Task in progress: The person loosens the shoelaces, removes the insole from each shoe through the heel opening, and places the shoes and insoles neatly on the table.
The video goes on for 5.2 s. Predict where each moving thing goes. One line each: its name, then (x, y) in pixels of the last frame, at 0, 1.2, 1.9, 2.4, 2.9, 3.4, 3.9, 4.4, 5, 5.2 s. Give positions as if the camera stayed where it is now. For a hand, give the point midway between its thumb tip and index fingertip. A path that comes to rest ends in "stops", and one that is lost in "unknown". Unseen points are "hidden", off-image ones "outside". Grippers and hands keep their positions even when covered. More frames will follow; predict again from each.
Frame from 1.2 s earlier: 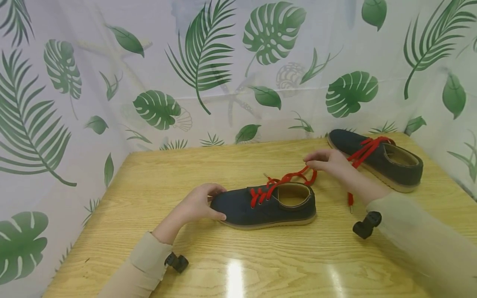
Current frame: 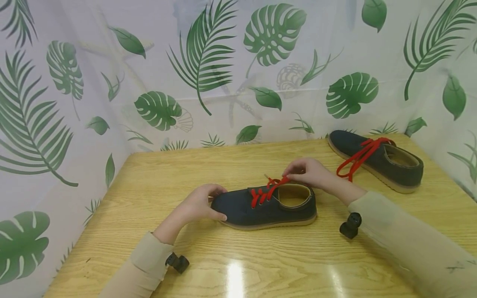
red shoelace: (279, 182) (287, 175) (289, 176) (285, 180) (281, 180) (269, 191) stops
right hand: (288, 174) (310, 146) (327, 139) (326, 143) (312, 153) (308, 156) (303, 160) (296, 166) (291, 179) (290, 181)

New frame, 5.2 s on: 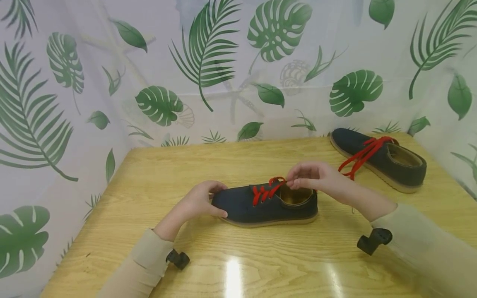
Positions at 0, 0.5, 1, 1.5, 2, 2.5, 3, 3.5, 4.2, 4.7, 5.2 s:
right hand: (292, 179) (290, 184) (290, 189) (291, 192) (288, 195) (285, 195) (285, 197) (287, 197) stops

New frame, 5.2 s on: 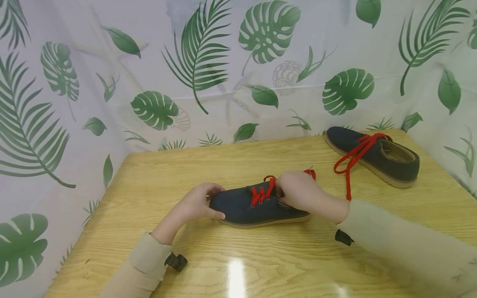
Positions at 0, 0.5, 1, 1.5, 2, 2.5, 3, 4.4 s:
right hand: (286, 196) (285, 197) (285, 196) (284, 194) (281, 191) (280, 188) (290, 190) (287, 181)

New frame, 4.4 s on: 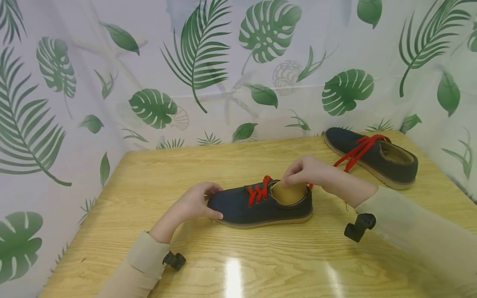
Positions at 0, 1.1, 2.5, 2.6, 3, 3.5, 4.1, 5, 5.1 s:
tan insole: (288, 193) (289, 190) (295, 188) (296, 188) (298, 187) (300, 186) (305, 185) (312, 182) (313, 182)
right hand: (286, 181) (289, 175) (303, 171) (303, 171) (307, 170) (310, 169) (319, 168) (331, 165) (332, 164)

